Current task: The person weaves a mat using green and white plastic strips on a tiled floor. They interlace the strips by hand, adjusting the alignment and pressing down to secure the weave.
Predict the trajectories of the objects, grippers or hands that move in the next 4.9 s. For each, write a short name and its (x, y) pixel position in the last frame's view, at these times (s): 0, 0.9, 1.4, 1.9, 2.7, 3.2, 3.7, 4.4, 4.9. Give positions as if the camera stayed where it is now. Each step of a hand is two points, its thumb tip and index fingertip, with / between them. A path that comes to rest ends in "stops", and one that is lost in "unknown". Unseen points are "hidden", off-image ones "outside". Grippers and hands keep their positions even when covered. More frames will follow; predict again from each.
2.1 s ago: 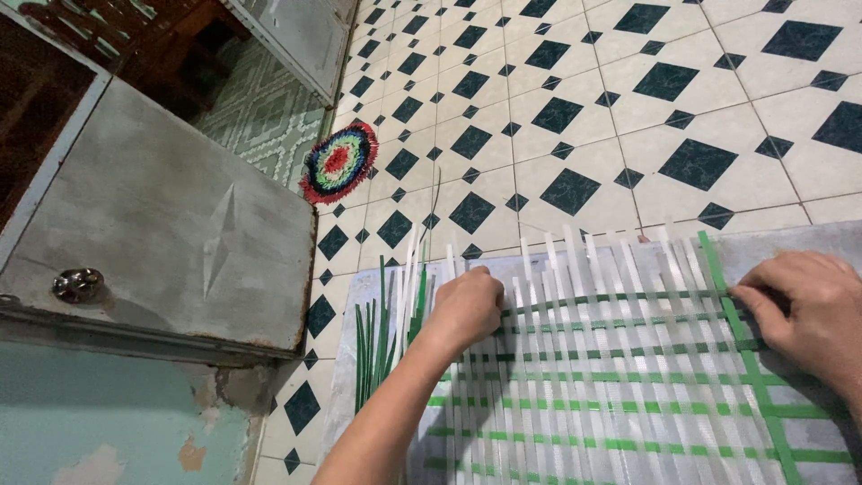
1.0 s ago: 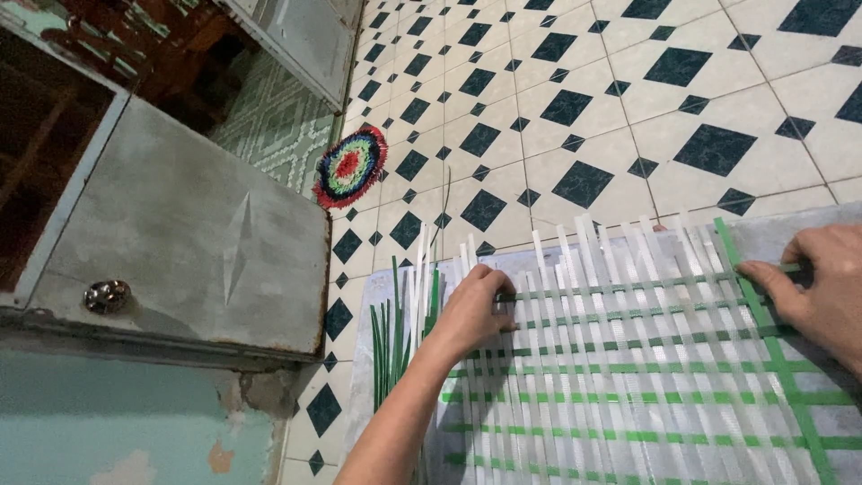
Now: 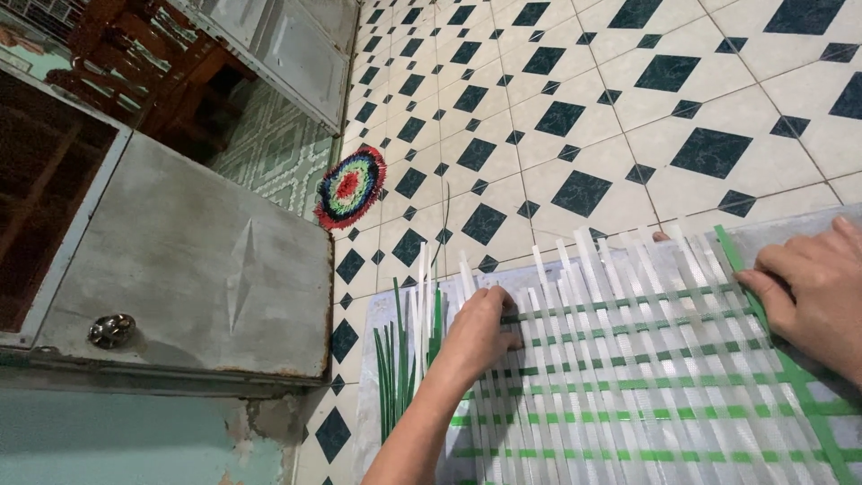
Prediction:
left hand: (518, 343)/(513, 310) (504, 281)/(503, 279) (510, 291)/(498, 292) (502, 305)/(499, 302) (482, 331)/(491, 330) (487, 307)/(484, 265) (497, 327)/(493, 304) (490, 332)/(488, 299) (478, 337)/(488, 286)
right hand: (737, 273)/(771, 288) (746, 275)/(777, 285) (746, 279)/(779, 291) (746, 275)/(777, 287) (746, 278)/(776, 290) (764, 278)/(770, 285) (767, 268)/(802, 288) (787, 254)/(818, 269) (787, 255)/(819, 271)

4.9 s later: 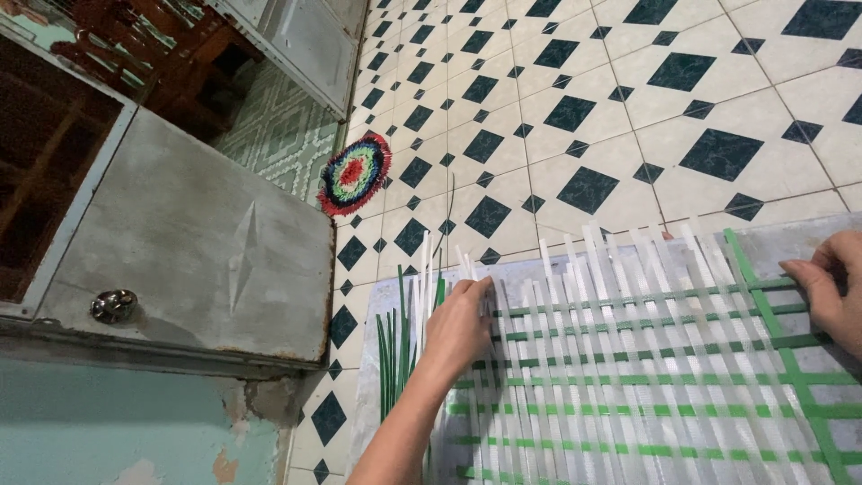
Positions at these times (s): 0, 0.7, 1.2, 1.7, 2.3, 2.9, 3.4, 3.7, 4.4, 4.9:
left hand: (476, 327)/(488, 277) (481, 280)/(480, 282) (484, 297)/(484, 295) (482, 295)/(484, 294) (482, 317)/(480, 279) (471, 321)/(489, 275) (461, 283)/(468, 257) (471, 270)/(467, 245) (453, 270)/(453, 271) (443, 262)/(450, 273)
right hand: (788, 259)/(819, 276) (786, 260)/(819, 281) (784, 260)/(822, 282) (786, 260)/(821, 279) (776, 262)/(806, 281) (769, 263)/(801, 272) (768, 263)/(794, 278) (767, 266)/(794, 275) (765, 267)/(790, 281) (766, 268)/(794, 282)

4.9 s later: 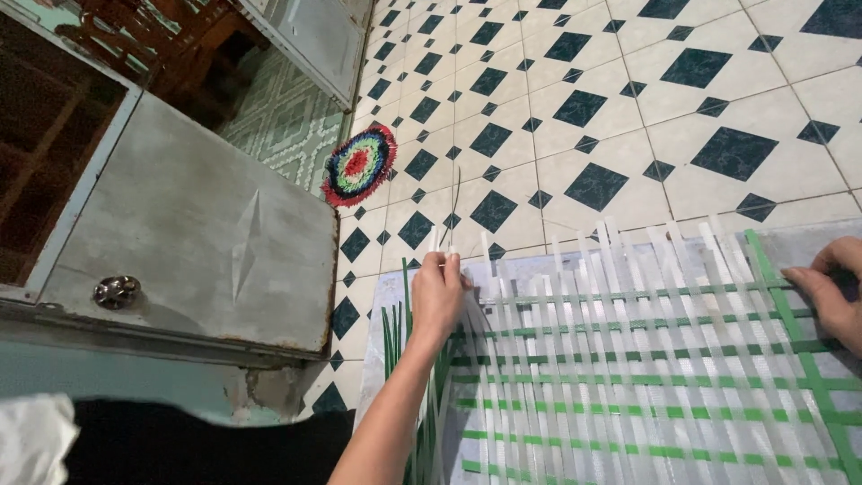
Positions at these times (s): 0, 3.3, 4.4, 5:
dark green plastic weaving strip: (646, 294) (627, 280) (604, 278) (601, 278)
left hand: (454, 255)/(461, 266) (455, 290)/(455, 286) (458, 294)/(465, 279) (461, 299)/(461, 292)
right hand: (786, 268)/(815, 284) (808, 257)/(805, 250) (796, 267)/(788, 253) (785, 265)/(779, 254)

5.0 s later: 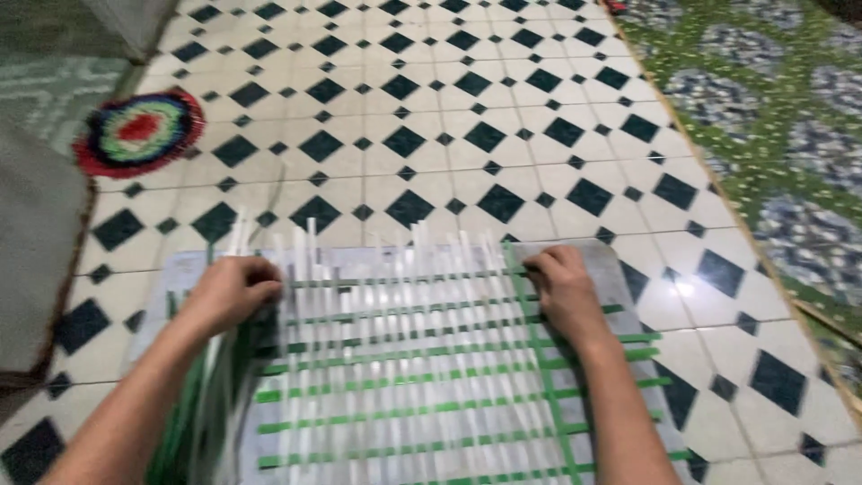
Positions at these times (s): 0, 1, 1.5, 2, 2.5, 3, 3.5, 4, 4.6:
dark green plastic weaving strip: (415, 278) (436, 292) (444, 293) (437, 291) (434, 298) (440, 295) (442, 297) (443, 299) (449, 293)
left hand: (280, 290)/(281, 283) (264, 360)/(241, 312) (382, 398)/(362, 344) (449, 449)/(425, 376) (447, 458)/(428, 376) (443, 458)/(428, 379) (441, 459)/(428, 379) (444, 463)/(427, 382) (425, 389)/(395, 322)
right hand: (529, 274)/(526, 266) (559, 291)/(551, 282) (528, 293)/(521, 269) (440, 290)/(446, 286) (440, 296)/(439, 300) (374, 291)/(373, 295) (378, 300)/(369, 302) (377, 304)/(364, 311) (553, 262)/(555, 263)

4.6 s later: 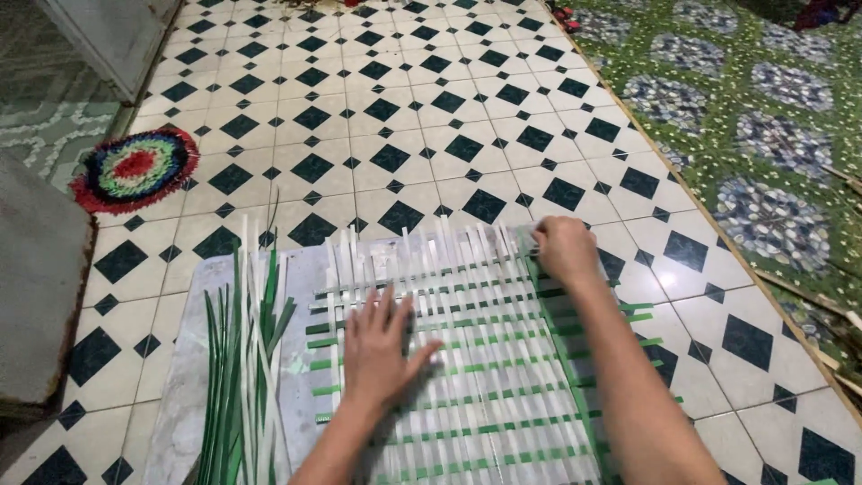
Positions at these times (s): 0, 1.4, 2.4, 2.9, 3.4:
dark green plastic weaving strip: (451, 268) (437, 274) stops
left hand: (441, 341)/(410, 291) (404, 304)/(379, 276) (398, 304)/(382, 286) stops
right hand: (534, 232)/(536, 234) (528, 254)/(530, 256) (533, 262)/(531, 264) (484, 272)/(484, 264) (464, 288)/(473, 273)

